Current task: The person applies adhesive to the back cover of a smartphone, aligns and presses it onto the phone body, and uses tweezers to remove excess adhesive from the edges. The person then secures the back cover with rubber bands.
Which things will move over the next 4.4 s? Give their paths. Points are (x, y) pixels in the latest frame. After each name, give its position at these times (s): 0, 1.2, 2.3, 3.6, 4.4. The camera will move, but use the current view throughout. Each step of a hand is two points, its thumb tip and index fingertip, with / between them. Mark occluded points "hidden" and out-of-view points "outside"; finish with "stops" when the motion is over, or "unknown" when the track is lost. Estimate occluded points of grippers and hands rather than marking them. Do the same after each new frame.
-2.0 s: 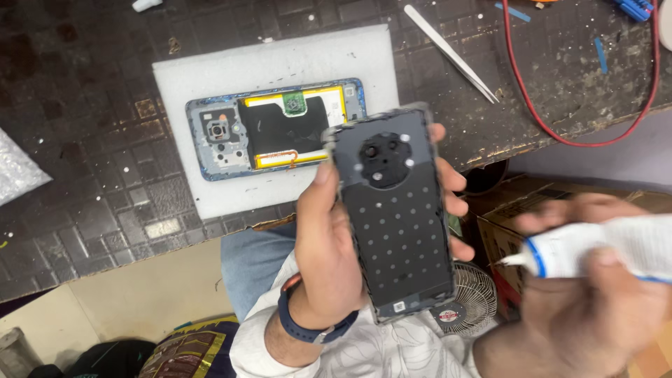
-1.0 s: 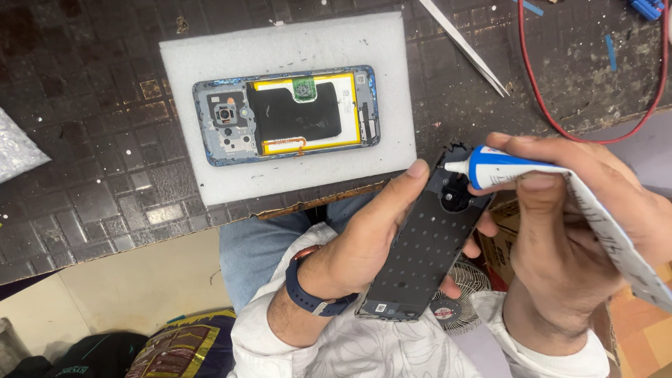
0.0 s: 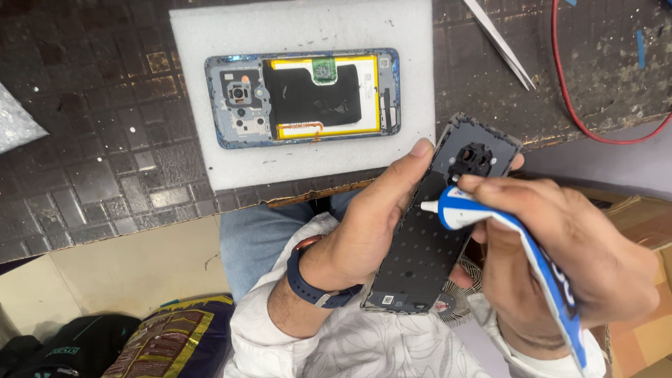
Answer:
dark phone back cover: (439, 216) (423, 191) (398, 185) (383, 177) (389, 177)
blue and white glue tube: (509, 226) (451, 279) (573, 265) (542, 234) (453, 273)
left hand: (418, 141)/(493, 163) (385, 117)/(472, 135) (345, 114)/(443, 113) (317, 111)/(421, 109) (320, 105)/(421, 92)
right hand: (487, 205)/(492, 190) (416, 257)/(407, 208) (641, 252)/(563, 231) (603, 218)/(528, 218) (439, 240)/(428, 234)

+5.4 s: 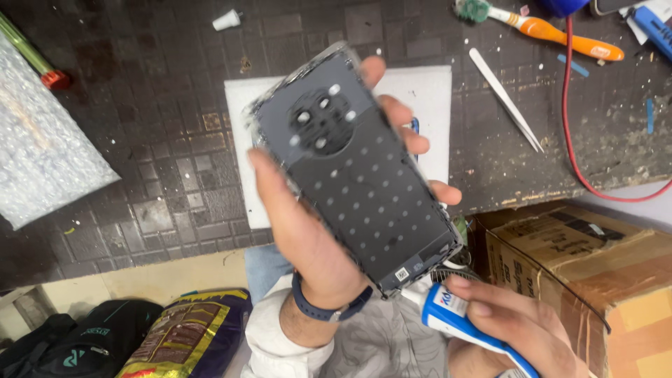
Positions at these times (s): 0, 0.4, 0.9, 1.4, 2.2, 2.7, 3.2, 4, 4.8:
dark phone back cover: (355, 176) (336, 185) (339, 193) (345, 201) (423, 209) (436, 223) (445, 236) (446, 243) (450, 257)
blue and white glue tube: (483, 336) (488, 349) (515, 343) (535, 341) outside (530, 366) (566, 341) (592, 285) (638, 242)
left hand: (250, 154)/(369, 94) (216, 188)/(337, 109) (214, 206)/(345, 119) (219, 211)/(354, 125) (366, 106)/(485, 155) (397, 121)/(502, 184) (415, 135)/(515, 192) (421, 152)/(521, 199) (424, 168)/(511, 207)
right hand: (469, 307)/(482, 300) (496, 335)/(499, 318) (519, 336)/(523, 318) (534, 331)/(533, 314) (504, 365)/(524, 349) (509, 353)/(527, 329) (524, 329)/(561, 305) (586, 252)/(596, 244) (575, 230)/(624, 208)

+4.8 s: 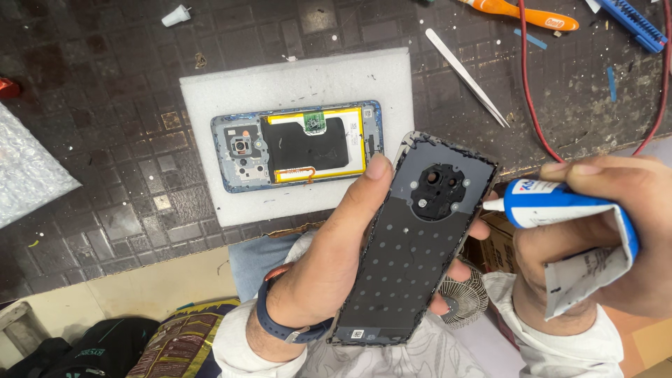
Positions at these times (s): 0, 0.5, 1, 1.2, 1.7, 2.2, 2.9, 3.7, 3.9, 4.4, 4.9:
dark phone back cover: (413, 242) (418, 244) (425, 251) (429, 254) (436, 258) (428, 258) (387, 324) (333, 154) (294, 146) stops
blue and white glue tube: (588, 208) (614, 180) (617, 161) (599, 162) (602, 160) (624, 111) (539, 51) stops
left hand: (376, 155)/(472, 186) (383, 154)/(483, 193) (397, 171)/(484, 200) (404, 177)/(488, 204) (425, 184)/(493, 208) (407, 189)/(483, 199) (258, 377)/(383, 233) (100, 298)/(91, 202) (164, 202)/(130, 155) (228, 170)/(205, 130) (235, 169)/(215, 132)
right hand: (543, 205)/(585, 177) (545, 232)/(617, 145) (564, 175)/(616, 123) (546, 181)/(597, 116) (548, 179)/(594, 132) (593, 126)/(604, 124) (481, 226)/(484, 193) (351, 221)/(355, 123) (328, 190)/(310, 105) (333, 191)/(305, 109) (328, 196)/(299, 112)

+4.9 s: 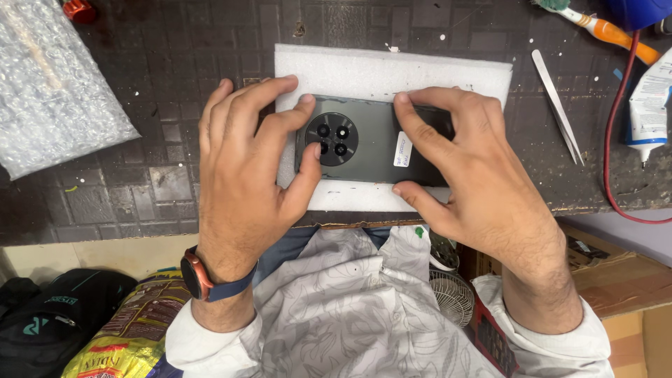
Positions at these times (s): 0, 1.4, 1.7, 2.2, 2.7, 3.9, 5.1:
dark phone back cover: (380, 141) (391, 140) (390, 142) (387, 141) (386, 142) (394, 144) (397, 146)
metal tweezers: (558, 107) (558, 107) (558, 107) (558, 107) (558, 107) (564, 255) (519, 261)
left hand: (314, 149)/(306, 107) (365, 191)/(368, 108) (365, 192)/(368, 108) (365, 194)/(369, 110) (367, 194)/(367, 109) (394, 189)/(385, 93) (379, 203)/(369, 112)
right hand: (395, 194)/(396, 104) (405, 180)/(412, 125) (396, 187)/(408, 137) (391, 179)/(399, 151) (392, 172)/(404, 146) (525, 241)/(527, 236) (479, 235)/(482, 221)

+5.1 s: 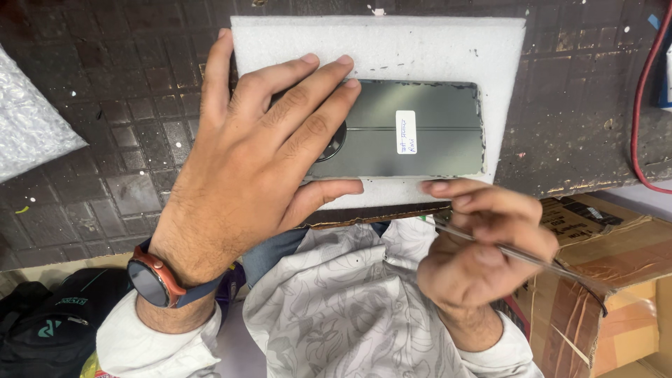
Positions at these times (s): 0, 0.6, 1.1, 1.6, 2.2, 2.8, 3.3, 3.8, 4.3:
metal tweezers: (530, 258) (398, 191) (422, 193) (395, 186) (399, 182) (393, 189) (385, 189) (425, 228) (567, 194)
right hand: (483, 231)/(486, 212) (389, 183)/(403, 157) (395, 184)/(414, 168) (378, 181)/(395, 157) (390, 175)/(402, 156) (392, 181)/(397, 161) (391, 182)/(396, 165) (402, 193)/(412, 180) (524, 197)/(522, 188)

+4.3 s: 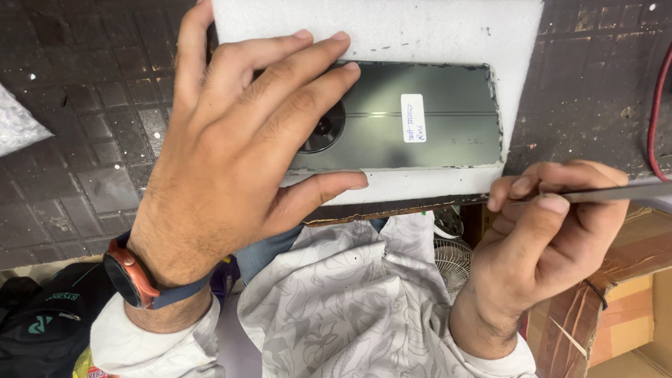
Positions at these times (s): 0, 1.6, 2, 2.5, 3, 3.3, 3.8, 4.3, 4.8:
dark phone back cover: (388, 116) (369, 1) (338, 19) stops
metal tweezers: (598, 195) (650, 68) (425, 185) (403, 220) (386, 229) (394, 258) (380, 239) (409, 192) (427, 166)
open smartphone body: hidden (391, 105) (386, 112) (389, 114) (387, 116) (390, 114) (391, 118) (386, 107) (396, 79)
left hand: (374, 189)/(349, 70) (280, 16)/(264, 13) (357, 176)/(339, 158) (338, 193)/(350, 173) (341, 191)/(356, 165) (345, 192)/(355, 165) (342, 197)/(357, 169) (341, 201)/(339, 181) (286, 182)/(192, 137)
right hand: (549, 197)/(546, 187) (499, 126)/(531, 91) (403, 177)/(419, 142) (401, 184)/(415, 171) (397, 180)/(405, 170) (392, 182)/(401, 177) (405, 181)/(405, 173) (438, 165)/(440, 124) (444, 93)/(474, 46)

